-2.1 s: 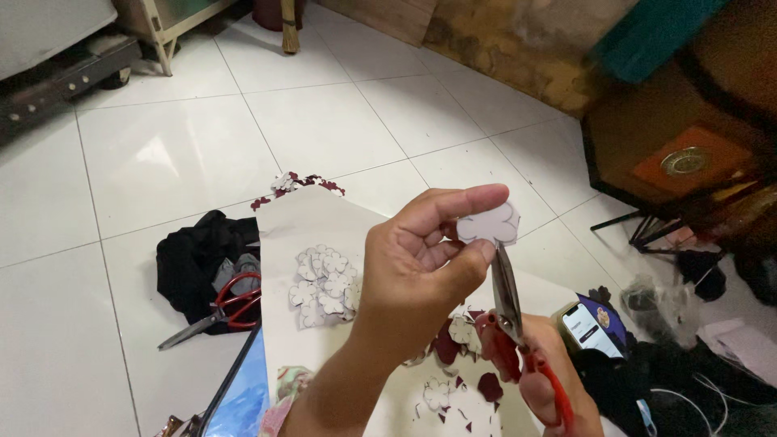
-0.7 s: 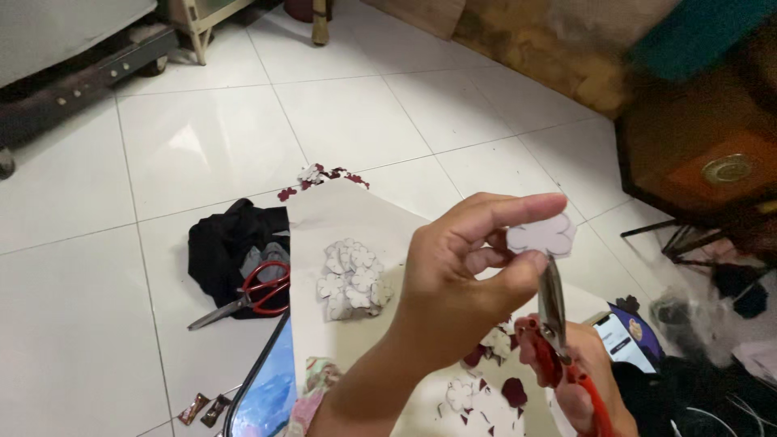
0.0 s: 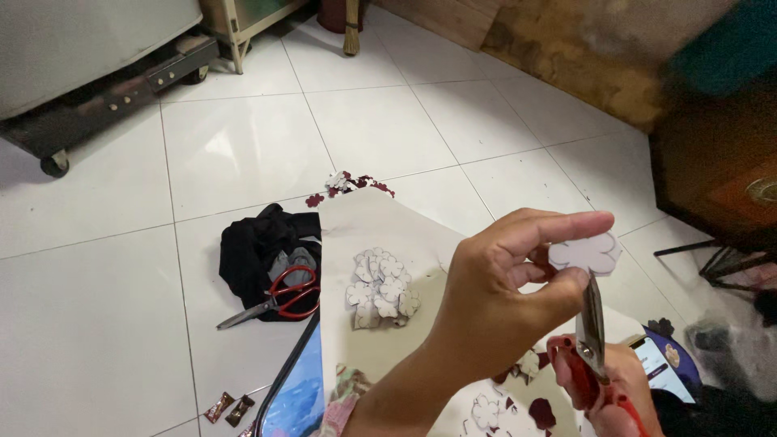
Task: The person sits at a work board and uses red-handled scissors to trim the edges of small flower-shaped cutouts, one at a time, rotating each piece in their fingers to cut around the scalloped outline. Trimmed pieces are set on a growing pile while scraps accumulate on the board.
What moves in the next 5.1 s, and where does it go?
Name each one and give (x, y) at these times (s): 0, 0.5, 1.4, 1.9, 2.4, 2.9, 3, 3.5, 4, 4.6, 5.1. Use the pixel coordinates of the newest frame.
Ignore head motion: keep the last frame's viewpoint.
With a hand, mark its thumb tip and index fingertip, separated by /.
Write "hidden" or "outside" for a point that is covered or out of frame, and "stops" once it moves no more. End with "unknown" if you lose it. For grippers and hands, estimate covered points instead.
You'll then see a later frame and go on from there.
red-handled scissors: (594, 362) (578, 370) (578, 363) (668, 382) (688, 379) (726, 380) (704, 369) (625, 376) (602, 375) (603, 375) (603, 381)
small white flower cutout: (585, 254) (575, 256) (564, 251) (569, 267) (604, 359) (622, 329) (614, 296) (579, 256) (590, 263) stops
left hand: (580, 271)/(607, 220) (567, 281)/(593, 223) (557, 277)/(578, 217) (571, 294)/(589, 240) (603, 389)/(642, 356) (604, 344)/(651, 320) (587, 311)/(629, 282) (547, 277)/(591, 236) (556, 285)/(603, 241) (555, 290)/(599, 245) (556, 301)/(602, 246)
right hand: (592, 360)/(562, 364) (559, 352)/(543, 362) (591, 369)/(548, 373) (717, 419)/(615, 336) (613, 379)/(611, 368) (654, 374)/(624, 370) (667, 378)/(616, 355) (613, 384)/(594, 368) (590, 395)/(578, 374) (593, 402)/(579, 377) (604, 407)/(577, 381)

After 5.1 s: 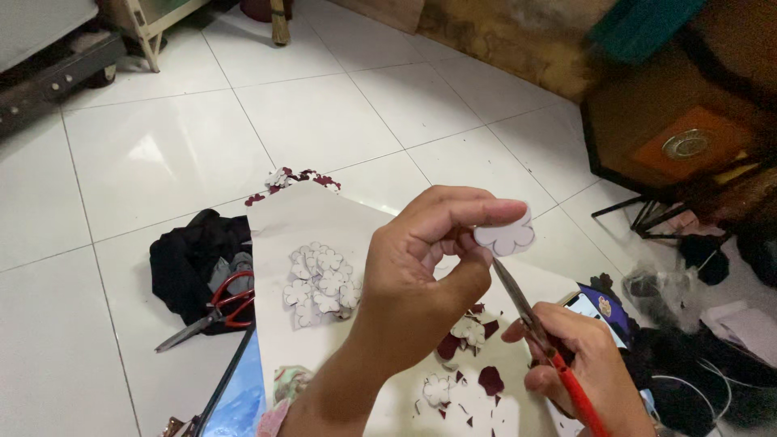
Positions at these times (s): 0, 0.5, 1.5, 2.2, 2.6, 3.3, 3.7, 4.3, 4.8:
left hand: (481, 271)/(515, 213) (489, 267)/(520, 212) (486, 257)/(517, 211) (491, 256)/(515, 207) (488, 258)/(515, 209) (485, 258)/(513, 208) (487, 260)/(518, 208) (491, 270)/(525, 214) (485, 276)/(528, 213)
right hand: (540, 364)/(523, 344) (536, 356)/(524, 345) (533, 358)/(527, 346) (550, 353)/(527, 349) (561, 358)/(521, 347) (569, 366)/(518, 352) (584, 369)/(519, 349) (588, 361)/(519, 355) (564, 343)/(524, 358)

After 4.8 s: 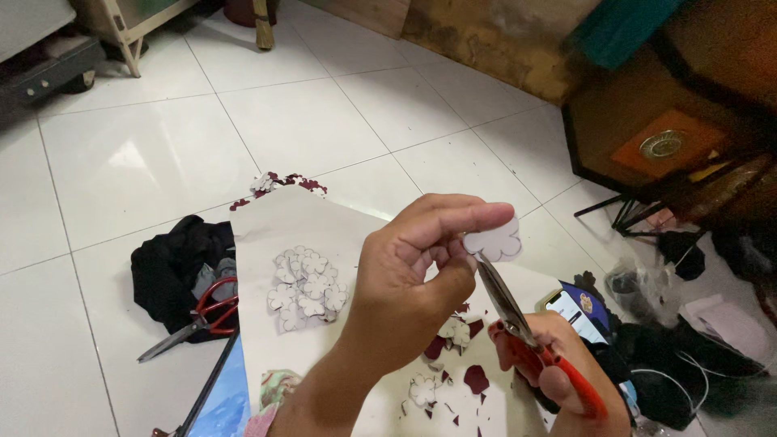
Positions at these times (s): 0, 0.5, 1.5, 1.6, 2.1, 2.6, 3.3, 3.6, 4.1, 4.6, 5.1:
red-handled scissors: (524, 335) (522, 335) (523, 337) (523, 336) (521, 333) (528, 341) (525, 336) (522, 333) (525, 320) (619, 326) (626, 330)
small white flower cutout: (493, 240) (492, 242) (495, 244) (492, 241) (486, 232) (487, 232) (482, 229) (484, 229) (467, 208) (511, 270) (528, 312)
left hand: (465, 275)/(503, 213) (461, 276)/(503, 218) (462, 278)/(508, 221) (463, 279)/(506, 220) (474, 237)/(485, 208) (474, 240)/(473, 188) (471, 235)/(469, 180) (472, 237)/(468, 175) (455, 221)/(448, 170) (506, 283)/(523, 249) (556, 323)/(554, 313)
right hand: (545, 339)/(509, 355) (572, 363)/(515, 338) (549, 335)/(507, 343) (542, 340)/(508, 344) (539, 366)/(504, 351) (560, 362)/(514, 359) (551, 359)/(505, 349) (552, 361)/(499, 345) (539, 363)/(494, 313) (558, 328)/(548, 300) (550, 332)/(551, 317)

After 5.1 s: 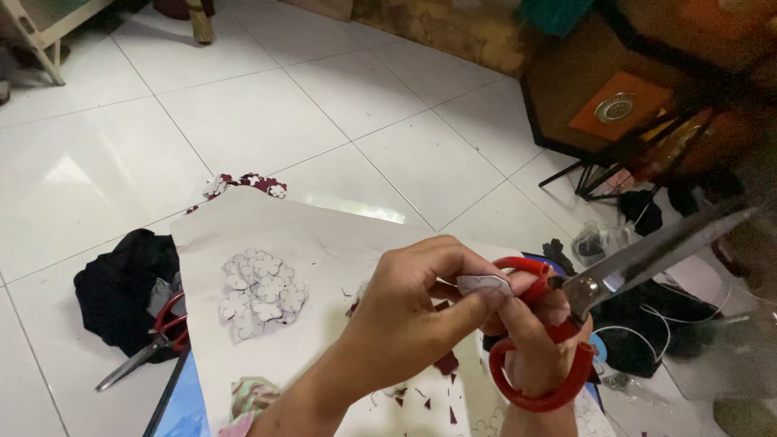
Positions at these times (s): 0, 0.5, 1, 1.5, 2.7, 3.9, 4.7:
red-handled scissors: (579, 293) (562, 273) (456, 291) (458, 288) (461, 290) (559, 284) (575, 290)
small white flower cutout: (484, 288) (475, 270) (372, 189) (390, 196) (384, 203) (447, 271) (467, 273)
left hand: (505, 297)/(503, 287) (484, 277)/(488, 272) (384, 202)/(390, 177) (396, 215)/(397, 179) (391, 221)/(401, 187) (450, 285)/(467, 265) (475, 289)/(478, 272)
right hand: (510, 304)/(510, 289) (511, 292)/(505, 295) (448, 317)/(438, 299) (446, 320)/(445, 306) (454, 318)/(455, 304) (476, 302)/(492, 279) (481, 291)/(507, 273)

